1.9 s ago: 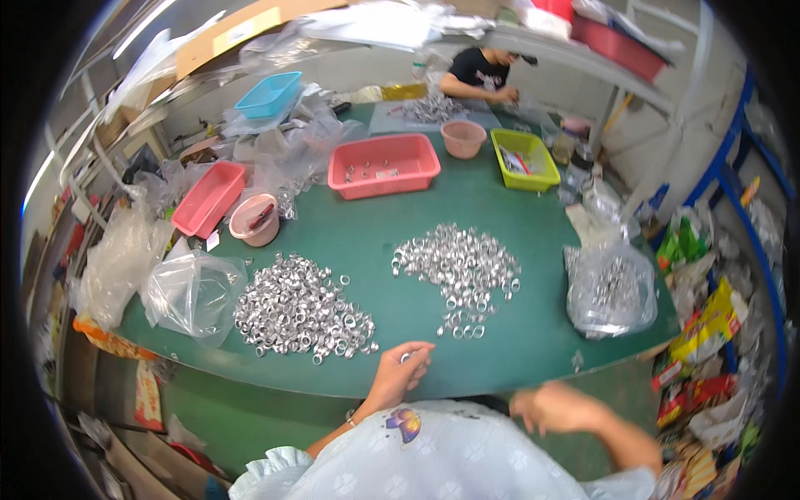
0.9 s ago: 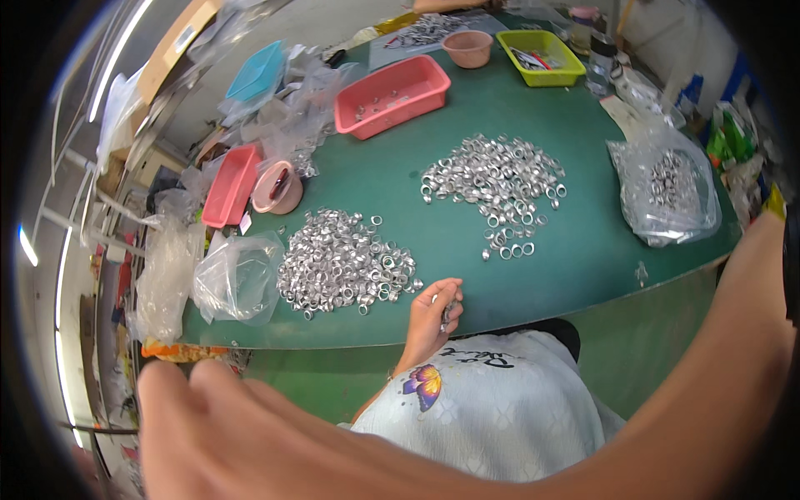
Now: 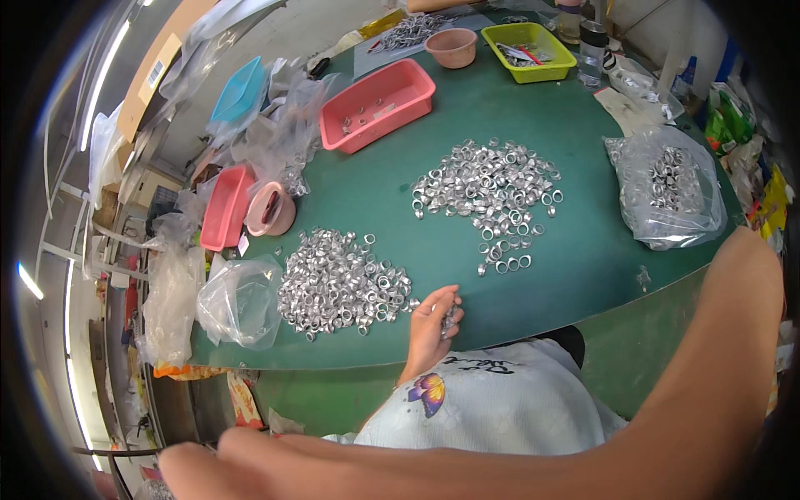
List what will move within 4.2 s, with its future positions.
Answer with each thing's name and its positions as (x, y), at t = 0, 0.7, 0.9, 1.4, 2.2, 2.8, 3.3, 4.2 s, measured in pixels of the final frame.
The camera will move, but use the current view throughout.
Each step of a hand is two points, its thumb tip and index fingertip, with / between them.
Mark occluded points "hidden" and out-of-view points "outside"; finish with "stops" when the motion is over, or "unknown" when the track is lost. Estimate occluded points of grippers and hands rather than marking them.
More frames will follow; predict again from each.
handful of silver rings: (448, 320) (453, 315) (452, 319) (475, 306) (489, 266) (493, 270) (499, 273) (494, 264)
silver ring: (558, 195) (558, 195) (558, 196) (560, 197) (519, 247) (520, 251) (525, 264) hidden
silver ring: hidden hidden hidden hidden (536, 207) (536, 207) (536, 207) (531, 247)
left hand: (449, 295)/(456, 288) (456, 292)/(463, 283) (454, 292)/(462, 286) (477, 281)/(487, 276) (514, 262)/(510, 236) (518, 266)/(517, 243) (514, 252)/(530, 254) (511, 252)/(523, 242)
right hand: (511, 380)/(466, 352) (439, 311)/(382, 280) (492, 223)/(452, 210) (563, 202)/(564, 190) (524, 254)/(516, 236) (524, 264)/(524, 240) (530, 278)/(532, 255) (541, 252)/(528, 239)

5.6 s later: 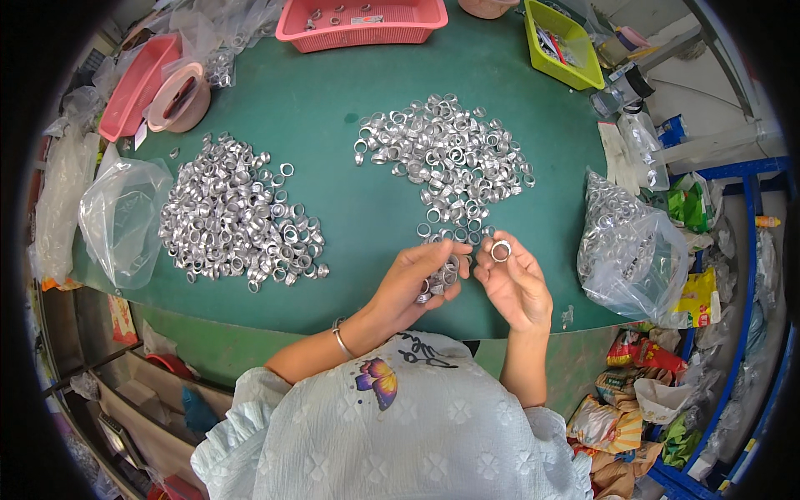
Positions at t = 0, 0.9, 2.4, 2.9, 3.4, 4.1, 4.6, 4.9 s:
silver ring: (500, 251) (468, 259) hidden hidden hidden hidden hidden hidden
silver ring: hidden hidden (490, 222) (456, 254) (461, 265) (423, 252) (441, 263) (441, 268)
silver ring: hidden hidden hidden (492, 234) (492, 234) (492, 234) (481, 273) (482, 277)
left hand: (446, 245)/(469, 252) (465, 270)/(470, 252) (337, 212)/(342, 181) (455, 268)/(466, 247) (451, 274)/(467, 253) (428, 250)/(441, 240) (468, 280)/(478, 254) (469, 282)/(482, 262)
right hand: (515, 257)/(495, 233) (471, 274)/(486, 248) (492, 222)/(491, 219) (470, 263)/(465, 253) (465, 279)/(462, 270) (500, 244)/(508, 228) (498, 271)/(464, 267) (500, 276)/(459, 266)

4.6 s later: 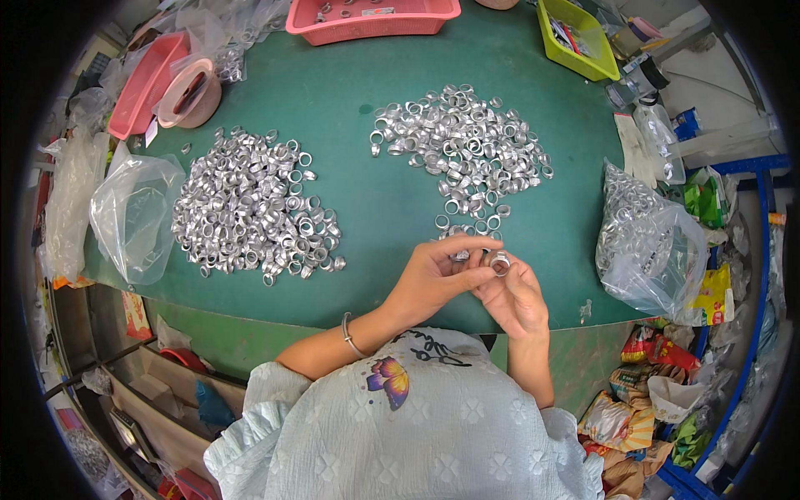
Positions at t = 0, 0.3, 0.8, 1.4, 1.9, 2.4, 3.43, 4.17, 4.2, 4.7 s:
silver ring: (460, 255) (460, 260) (462, 268) (467, 276) (465, 282) (461, 279) hidden (449, 266) (450, 266) (453, 274)
silver ring: (500, 265) (501, 269) (505, 279) (509, 296) (507, 301) (508, 298) hidden hidden hidden hidden
silver ring: hidden hidden hidden hidden hidden hidden (494, 220) (497, 256) (499, 258) (495, 271)
left hand: (487, 273)/(497, 246) (488, 274)/(502, 254) (489, 286)/(504, 268) (496, 304)/(511, 286) (490, 313)/(513, 289) (491, 307)/(511, 285) (373, 14)/(370, 13) (483, 278)/(483, 236) (489, 283)/(488, 233) (490, 284)/(501, 260)
right hand: (518, 263)/(483, 259) (520, 269)/(478, 258) (519, 287)/(487, 272) (513, 309)/(492, 283) (506, 317)/(494, 282) (489, 308)/(516, 279) (498, 230)/(504, 215) (508, 257)/(498, 252) (509, 262)/(497, 256) (510, 277)/(497, 277)

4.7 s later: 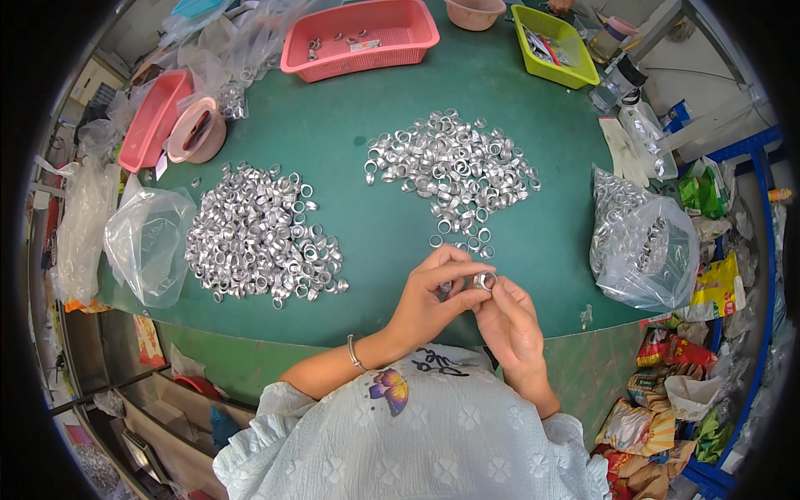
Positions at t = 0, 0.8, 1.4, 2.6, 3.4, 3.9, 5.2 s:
silver ring: (486, 251) (486, 253) (485, 280) hidden hidden hidden hidden
silver ring: hidden hidden hidden (490, 261) (480, 279) (463, 273) hidden
silver ring: hidden (482, 234) (482, 234) (482, 234) (482, 234) (482, 234) (494, 277)
left hand: (481, 294)/(489, 270) (442, 274)/(454, 285) (477, 290)/(482, 265) (438, 256)/(458, 267) (478, 296)/(482, 268) (446, 263)/(470, 265) (467, 290)/(475, 268)
right hand: (498, 285)/(486, 287) (494, 260)/(494, 243) (499, 280)/(474, 278) (488, 270)/(486, 254) (493, 279)/(483, 268) (493, 251)/(493, 234) (508, 284)/(494, 261)

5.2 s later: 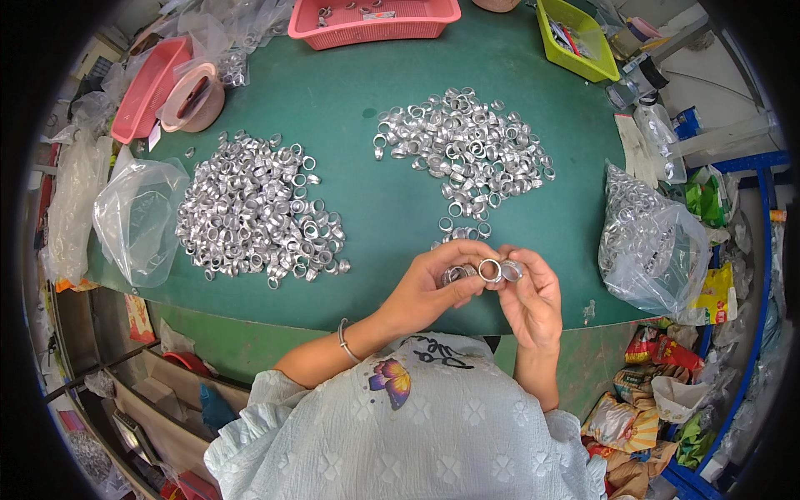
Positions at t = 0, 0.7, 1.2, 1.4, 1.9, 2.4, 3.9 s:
silver ring: (484, 229) (484, 229) (484, 229) (484, 229) (484, 229) (483, 230) (477, 276)
left hand: (482, 281)/(490, 257) (494, 295)/(485, 265) (493, 295)/(484, 265) (492, 294)/(484, 264) (478, 260)/(491, 258) (435, 253)/(446, 269) (466, 257)/(487, 279)
right hand: (524, 278)/(512, 251) (526, 288)/(521, 260) (520, 301)/(523, 266) (515, 302)/(526, 264) (495, 293)/(521, 254) (492, 244)/(490, 223) (489, 280)/(487, 261)

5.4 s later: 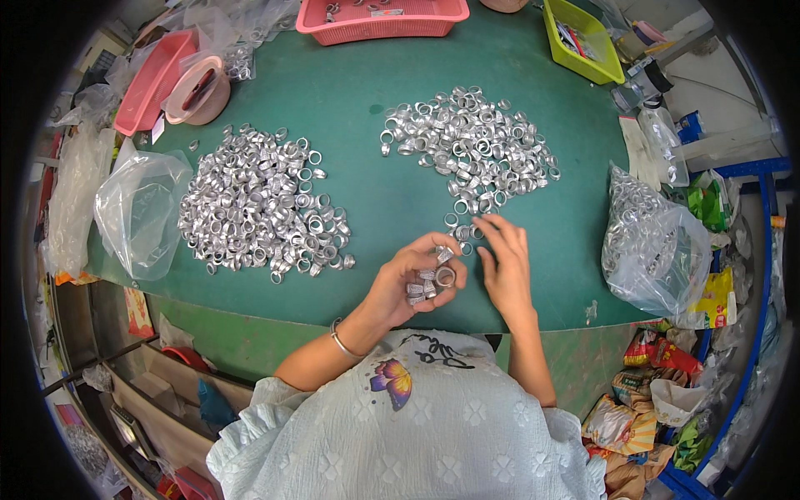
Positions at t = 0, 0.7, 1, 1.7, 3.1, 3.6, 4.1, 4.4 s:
silver ring: (478, 232) (482, 265) (465, 256) hidden hidden hidden hidden hidden
left hand: (438, 250)/(455, 251) (480, 281)/(480, 253) (465, 266)/(468, 256) (456, 267)/(463, 248) (461, 261)/(486, 258) (461, 261)/(484, 255) (454, 259)/(476, 255) (449, 263)/(471, 259)
right hand: (486, 247)/(482, 226) (493, 274)/(489, 249) (492, 257)/(491, 248) (495, 267)/(474, 252) (497, 277)/(512, 280) (515, 274)/(521, 276) (547, 256)/(529, 272) (539, 258)/(531, 280)

